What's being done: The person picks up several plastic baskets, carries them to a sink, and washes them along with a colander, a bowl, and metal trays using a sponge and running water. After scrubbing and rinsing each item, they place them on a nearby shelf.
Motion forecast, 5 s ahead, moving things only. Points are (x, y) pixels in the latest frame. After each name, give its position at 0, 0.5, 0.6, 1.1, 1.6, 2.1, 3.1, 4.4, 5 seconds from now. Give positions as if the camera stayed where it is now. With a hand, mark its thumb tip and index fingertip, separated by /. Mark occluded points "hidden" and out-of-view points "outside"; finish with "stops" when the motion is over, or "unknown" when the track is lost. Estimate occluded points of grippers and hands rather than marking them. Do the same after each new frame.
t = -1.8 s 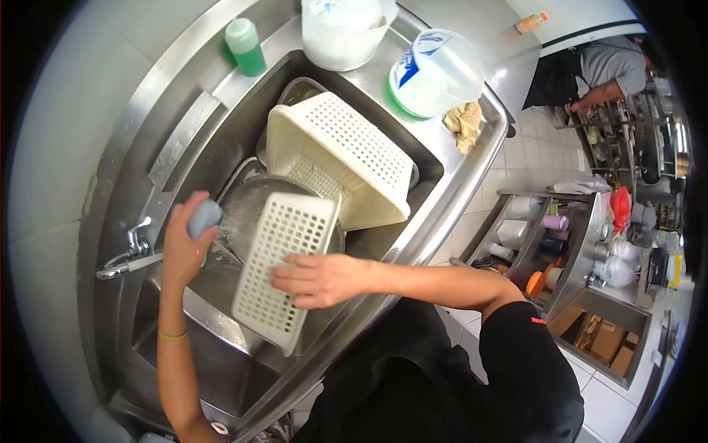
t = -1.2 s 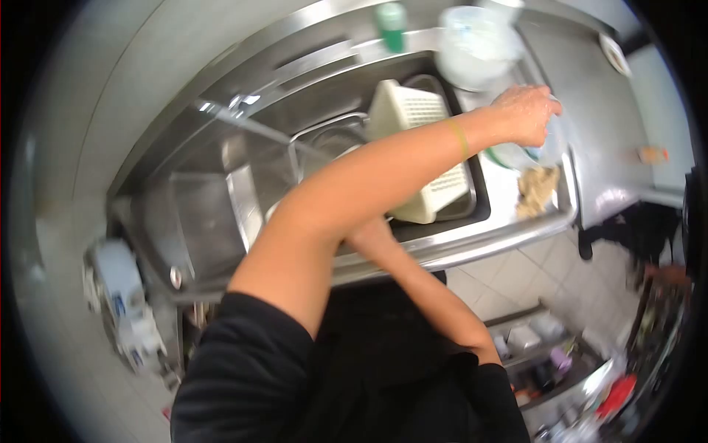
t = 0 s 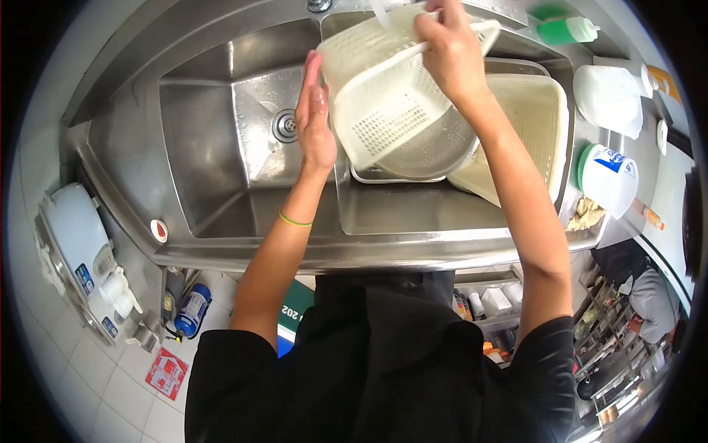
white perforated plastic basket: (393, 94) (494, 101) (508, 117) (407, 106) (399, 93) (451, 74) (239, 149) (271, 137) (271, 137)
white perforated plastic basket: (525, 133) (525, 133) (525, 133) (525, 133) (525, 133) (525, 133) (525, 133) (525, 133) (515, 144)
blue and green sponge: hidden hidden hidden hidden hidden hidden hidden (601, 178) (461, 133)
left hand: (324, 82)/(326, 53) (343, 36)/(362, 31) (362, 59)/(373, 54) (397, 36)/(410, 26) (380, 32)/(387, 27) (415, 64)/(430, 54) (182, 166)/(178, 163) (599, 177)/(604, 165) (481, 148)/(462, 92)
right hand: (426, 38)/(420, 32) (593, 131)/(604, 149) (598, 185)/(606, 191) (505, 255)/(518, 247) (526, 269)/(533, 262) (581, 273)/(584, 268) (512, 270)/(516, 259) (610, 288)/(613, 286) (551, 166)/(565, 160)

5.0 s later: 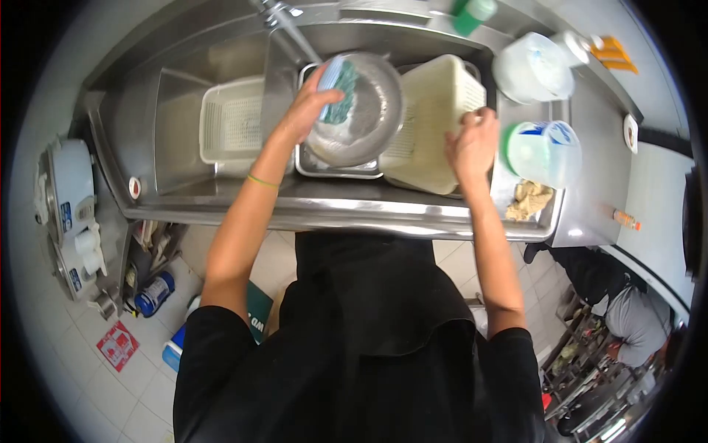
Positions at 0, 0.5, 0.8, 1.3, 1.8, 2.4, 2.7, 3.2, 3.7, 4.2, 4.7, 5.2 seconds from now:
white perforated plastic basket: (431, 124) (437, 126) (457, 137) (354, 130) (345, 239) (365, 123) (357, 125) (369, 125) (368, 121) (370, 93) (366, 90) (376, 99)
blue and green sponge: (337, 89) (263, 149) (254, 132) (231, 147) (182, 199) (244, 159) (346, 93) (401, 99) (331, 138) (372, 111) (382, 60) (374, 87)
left hand: (346, 92)/(344, 63) (261, 152)/(267, 129) (254, 135)/(265, 107) (225, 147)/(239, 132) (176, 202)/(178, 182) (248, 160)/(238, 128) (356, 98)/(351, 84) (396, 108)/(404, 98) (327, 145)/(329, 142) (374, 115)/(373, 104) (385, 67)/(381, 52) (380, 90)/(374, 80)
right hand: (456, 130)/(467, 119) (472, 114)/(476, 103) (528, 155)/(536, 143) (361, 170)/(364, 173) (347, 298)/(356, 300) (408, 137)/(417, 115) (383, 134)/(392, 108) (402, 126)/(409, 113) (404, 119)/(405, 110) (387, 99)/(384, 93) (384, 91)/(377, 76) (397, 100)/(397, 73)

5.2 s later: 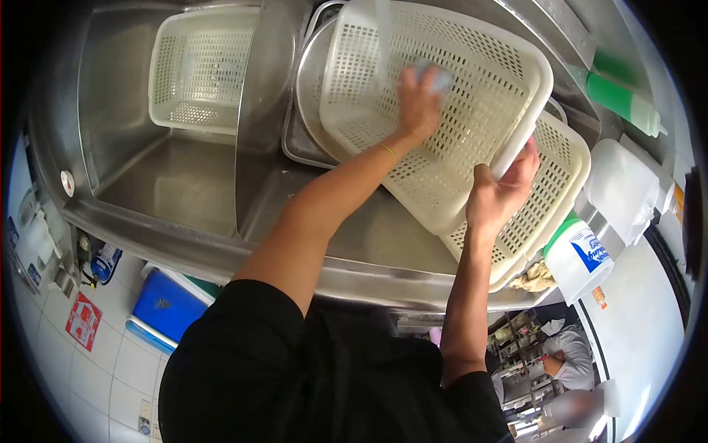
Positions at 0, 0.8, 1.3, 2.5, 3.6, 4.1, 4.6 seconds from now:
white perforated plastic basket: (437, 109) (476, 126) (521, 149) (484, 134) (422, 107) (496, 155) (451, 186)
blue and green sponge: (434, 79) (321, 100) (307, 98) (444, 67) (330, 107) (490, 200) (620, 335)
left hand: (440, 87)/(438, 68) (328, 90)/(314, 76) (315, 87)/(297, 59) (451, 73)/(447, 28) (333, 110)/(322, 94) (354, 56)/(360, 50) (608, 344)/(632, 322)
right hand: (487, 165)/(511, 128) (496, 215)/(505, 218) (575, 250)/(592, 241) (579, 192)/(538, 144) (486, 183)/(478, 171) (505, 182)/(487, 157) (434, 223)/(398, 203)

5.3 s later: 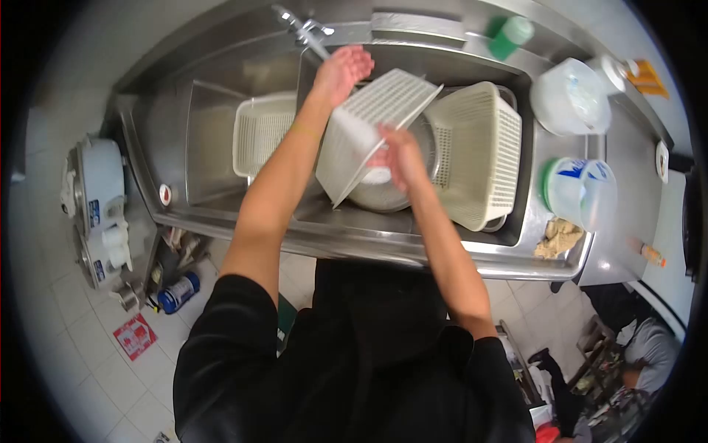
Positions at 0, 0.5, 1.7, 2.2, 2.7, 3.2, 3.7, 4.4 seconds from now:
white perforated plastic basket: (371, 133) (370, 98) (367, 103) (352, 103) (197, 138) (269, 140) (258, 137) (258, 137)
cream perforated plastic basket: (473, 155) (473, 155) (473, 155) (473, 155) (473, 155) (461, 156) (456, 153) (364, 148)
left hand: (352, 48)/(361, 45) (331, 55)/(340, 48) (321, 66)/(333, 56) (272, 106)/(282, 103) (140, 172)/(139, 161) (216, 146)/(218, 139) (343, 127)/(353, 113) (350, 137)/(362, 130)
right hand: (382, 123)/(373, 122) (368, 65)/(363, 68) (460, 296)/(463, 280) (477, 315)/(479, 302) (470, 230)/(477, 218) (487, 193)/(487, 187) (475, 277)/(524, 251) (618, 247)/(625, 243)

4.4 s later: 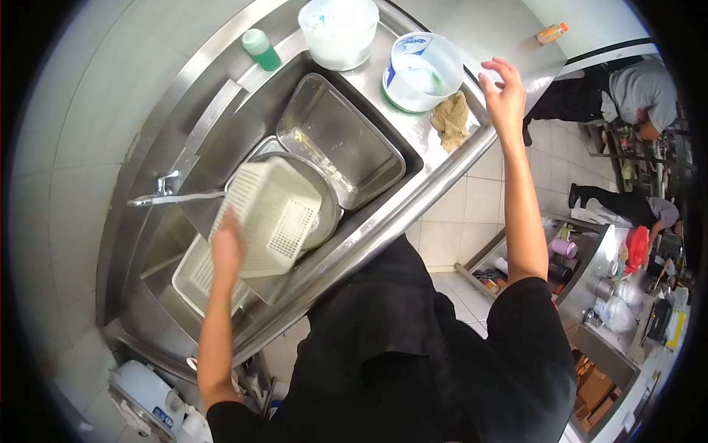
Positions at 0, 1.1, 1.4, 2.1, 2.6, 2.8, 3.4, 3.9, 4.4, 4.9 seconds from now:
cream perforated plastic basket: (265, 219) (251, 204) (251, 204) (245, 180) (268, 187) (267, 189) (272, 192) (269, 193) (262, 199) (257, 199)
blue and green sponge: hidden (315, 115) (230, 204) (247, 172) (262, 147) (233, 176) (270, 149) (259, 186) (264, 207) (270, 146)
left hand: (238, 230)/(240, 219) (317, 146)/(298, 101) (241, 205)/(220, 201) (204, 184)/(209, 170) (259, 143)/(248, 144) (232, 162)/(227, 169) (274, 155)/(270, 144) (270, 184)/(268, 184) (275, 199)/(266, 198) (276, 150)/(265, 144)
right hand: (483, 73)/(486, 62) (423, 119)/(423, 116) (267, 150)/(266, 137) (277, 170)/(261, 152) (297, 166)/(298, 152) (296, 168)/(297, 154) (302, 159)/(308, 146) (292, 164)/(297, 145) (248, 140)/(243, 122) (264, 135)/(254, 124)

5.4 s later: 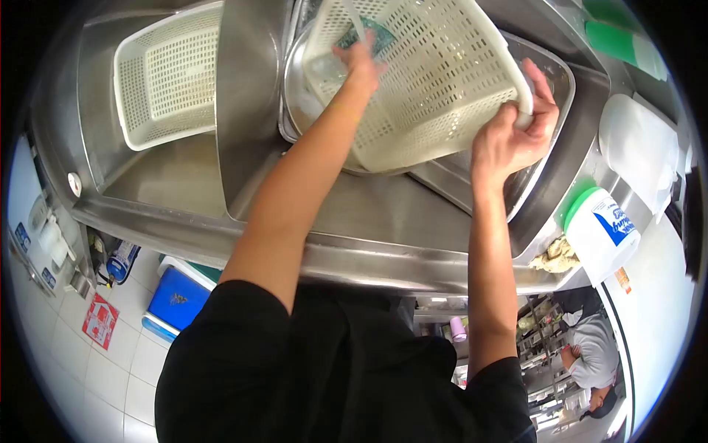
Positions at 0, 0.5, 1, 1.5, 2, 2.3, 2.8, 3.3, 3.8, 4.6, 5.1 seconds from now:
cream perforated plastic basket: (420, 80) (453, 97) (442, 98) (387, 5) (396, 48) (363, 91) (364, 35) (416, 36) (451, 51) (351, 27) outside
blue and green sponge: (367, 39) (398, 56) (418, 126) outside (484, 6) (302, 31) outside outside (629, 324) hidden hidden
left hand: (373, 31)/(346, 41) (396, 62)/(410, 52) (417, 132)/(417, 118) outside (468, 18)/outside (315, 44)/(325, 32) outside outside (618, 327)/(633, 318) outside outside
right hand: (514, 97)/(517, 89) (522, 128)/(523, 125) (510, 127)/(514, 109) (497, 61)/(504, 52) (471, 135)/(467, 125) (516, 87)/(537, 67) (391, 9)/(369, 12) (415, 42)/(398, 25) (467, 210)/(437, 140) (219, 21)/(234, 22) (658, 267)/(671, 203)

